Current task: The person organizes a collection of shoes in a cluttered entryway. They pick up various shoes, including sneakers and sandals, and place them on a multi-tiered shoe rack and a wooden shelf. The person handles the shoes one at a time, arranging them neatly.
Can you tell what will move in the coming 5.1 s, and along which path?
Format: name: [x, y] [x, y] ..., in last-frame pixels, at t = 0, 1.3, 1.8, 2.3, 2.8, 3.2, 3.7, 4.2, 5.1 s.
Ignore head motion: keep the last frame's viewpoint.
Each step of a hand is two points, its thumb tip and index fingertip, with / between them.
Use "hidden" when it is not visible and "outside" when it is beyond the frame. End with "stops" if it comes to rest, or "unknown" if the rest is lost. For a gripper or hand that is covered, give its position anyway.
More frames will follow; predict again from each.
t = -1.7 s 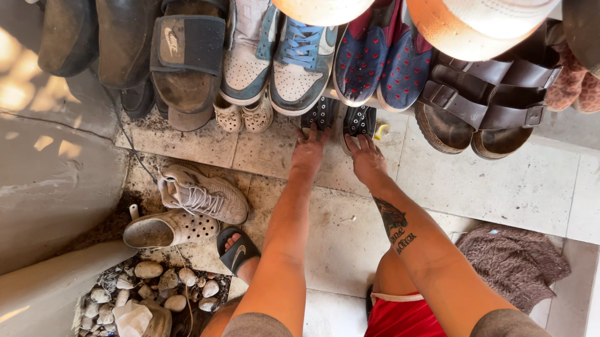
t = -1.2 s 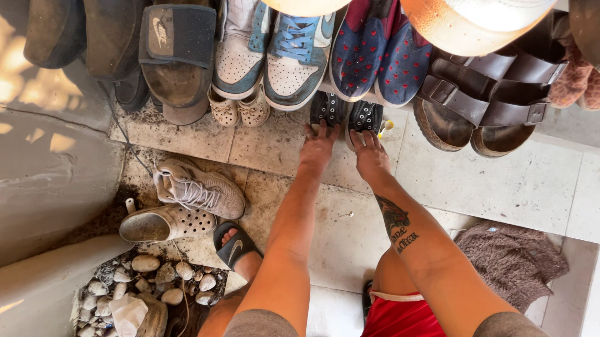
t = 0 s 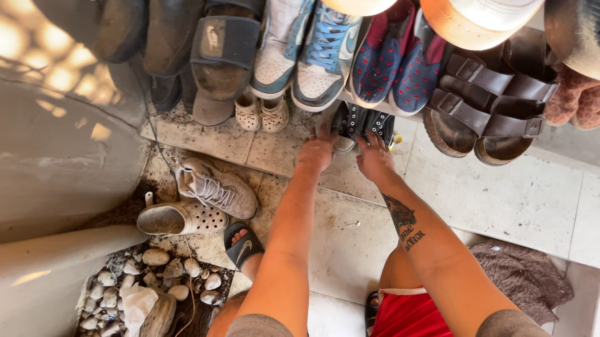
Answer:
small cream clog: [247, 112] [239, 136] [233, 144] [232, 139] [230, 140] [232, 141] [232, 141] [232, 141] [238, 134]
small cream clog: [274, 113] [271, 142] [272, 151] [271, 150] [269, 153] [259, 138] [259, 138] [259, 138] [267, 148]
left hand: [331, 155]/[336, 130] [267, 128]/[265, 124] [275, 116]/[271, 106] [284, 108]/[276, 90] [280, 111]/[276, 91] [301, 124]/[300, 109] [301, 122]/[302, 99] [306, 110]/[305, 90] [243, 138]/[241, 132]
right hand: [359, 158]/[356, 135] [287, 130]/[285, 103] [286, 126]/[291, 107] [279, 126]/[285, 110] [283, 130]/[290, 124] [302, 131]/[316, 110] [305, 138]/[317, 114] [315, 135]/[314, 116] [267, 158]/[265, 148]

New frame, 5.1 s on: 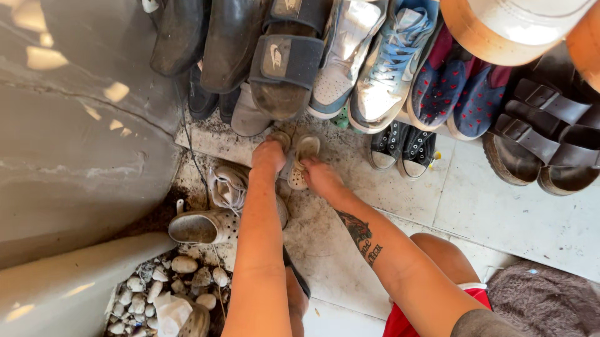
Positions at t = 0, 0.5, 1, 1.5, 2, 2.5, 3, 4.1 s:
small cream clog: [277, 147] [325, 132] [333, 130] [328, 140] [332, 131] stops
small cream clog: [303, 161] [357, 145] [357, 142] [361, 135] [356, 136] stops
taupe strap shoe: [249, 114] [249, 114] [249, 114] [249, 114] [252, 105] [258, 120] [270, 125] [291, 133]
left hand: [278, 149]/[275, 143] [328, 137]/[331, 130] [340, 138]/[343, 126] [318, 143]/[315, 126] [260, 129]/[252, 113] [249, 116]/[236, 99] [268, 123]/[258, 108] [285, 138]/[274, 121]
right hand: [305, 172]/[303, 161] [359, 154]/[357, 143] [363, 152]/[362, 133] [337, 152]/[336, 132] [298, 152]/[294, 127] [267, 148]/[268, 117] [273, 149]/[283, 129] [297, 153]/[302, 132]

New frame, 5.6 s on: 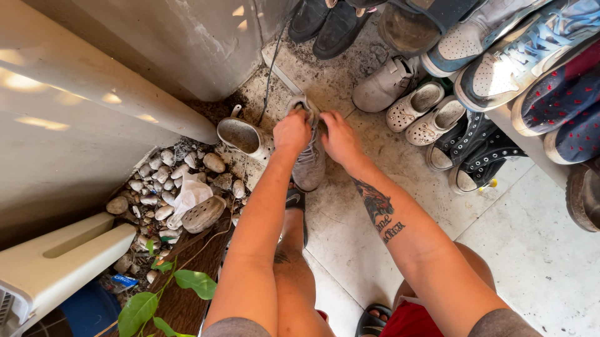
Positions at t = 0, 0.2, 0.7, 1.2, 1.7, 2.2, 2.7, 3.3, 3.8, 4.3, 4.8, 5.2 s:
small cream clog: [413, 107] [413, 107] [413, 107] [413, 107] [413, 107] [413, 107] [413, 107] [413, 107] [424, 124] [412, 110] stops
small cream clog: [435, 122] [435, 122] [435, 122] [435, 122] [435, 122] [435, 122] [435, 122] [435, 122] [447, 130] [432, 127] [424, 125] [432, 121]
taupe strap shoe: [384, 84] [384, 84] [384, 84] [384, 84] [384, 84] [384, 84] [384, 84] [370, 88] [383, 90] stops
beige high-top lace-up sneaker: [306, 142] [305, 141] [315, 105] [313, 94] [341, 63] [351, 50] [356, 45] [361, 48] [356, 65] stops
left hand: [305, 123]/[306, 117] [306, 124]/[308, 118] [316, 114]/[317, 106] [312, 127]/[291, 88] [321, 106]/[310, 74] [325, 94]/[337, 68] [332, 87]/[338, 73] [351, 82]/[355, 68] [406, 135]/[423, 107] [430, 148]/[444, 145] [422, 142]/[440, 131] [425, 142]/[449, 136]
right hand: [324, 136]/[321, 116] [322, 132]/[318, 109] [323, 116]/[328, 106] [327, 101]/[336, 98] [355, 69]/[364, 68] [376, 57]/[384, 52] [367, 53]/[384, 36] [372, 90]/[389, 79] [414, 132]/[442, 112] [441, 182]/[476, 167] [440, 185]/[458, 168] [433, 181]/[469, 162]

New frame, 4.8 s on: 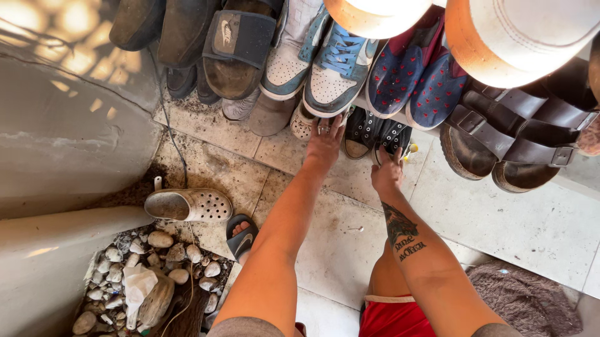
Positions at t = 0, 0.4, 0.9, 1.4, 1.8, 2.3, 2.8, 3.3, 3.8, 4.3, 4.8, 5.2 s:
left hand: [331, 142]/[344, 124] [331, 144]/[351, 128] [320, 175]/[324, 145] [297, 218]/[286, 181] [336, 259]/[316, 217] [290, 177]/[259, 152] outside outside unknown
right hand: [374, 168]/[382, 146] [362, 169]/[385, 140] [323, 175]/[340, 137] [326, 218]/[336, 183] [332, 227]/[336, 193] [307, 217]/[309, 176] [346, 336]/[312, 268] outside unknown

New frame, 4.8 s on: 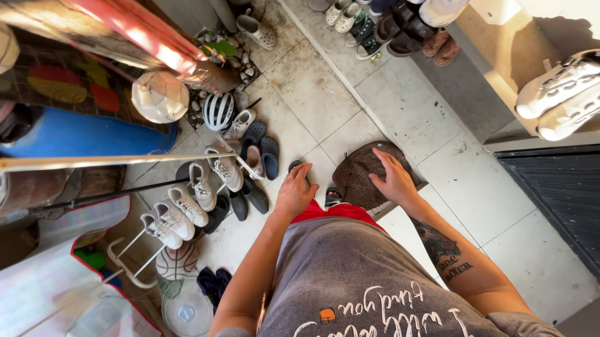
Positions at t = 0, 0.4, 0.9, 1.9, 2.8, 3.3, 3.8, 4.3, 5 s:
left hand: [316, 187]/[308, 164] [294, 212]/[282, 192] [244, 254]/[223, 235] [213, 271]/[194, 255] [187, 280]/[165, 258] [160, 321]/[154, 294] [154, 309]/[145, 283] [165, 278]/[150, 257] [202, 205]/[197, 197]
right hand: [370, 175]/[374, 147] [345, 187]/[342, 160] [286, 226]/[279, 200] [248, 254]/[238, 231] [225, 253]/[219, 227] [177, 299]/[177, 274] [173, 289]/[173, 265] [186, 262]/[186, 240] [208, 196]/[209, 184]

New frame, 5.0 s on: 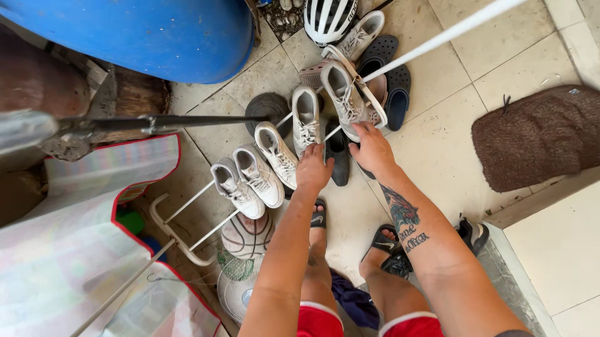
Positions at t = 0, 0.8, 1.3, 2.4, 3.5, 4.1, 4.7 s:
gray and white sneaker: [307, 123] [307, 121] [327, 143] [558, 239] outside outside outside
gray and white sneaker: [345, 101] [346, 100] [360, 139] [559, 265] outside outside outside
left hand: [330, 160]/[320, 145] [324, 141]/[317, 122] [345, 157]/[341, 140] outside outside outside outside
right hand: [351, 145]/[353, 124] [338, 120]/[333, 105] [358, 141]/[359, 131] outside outside outside outside

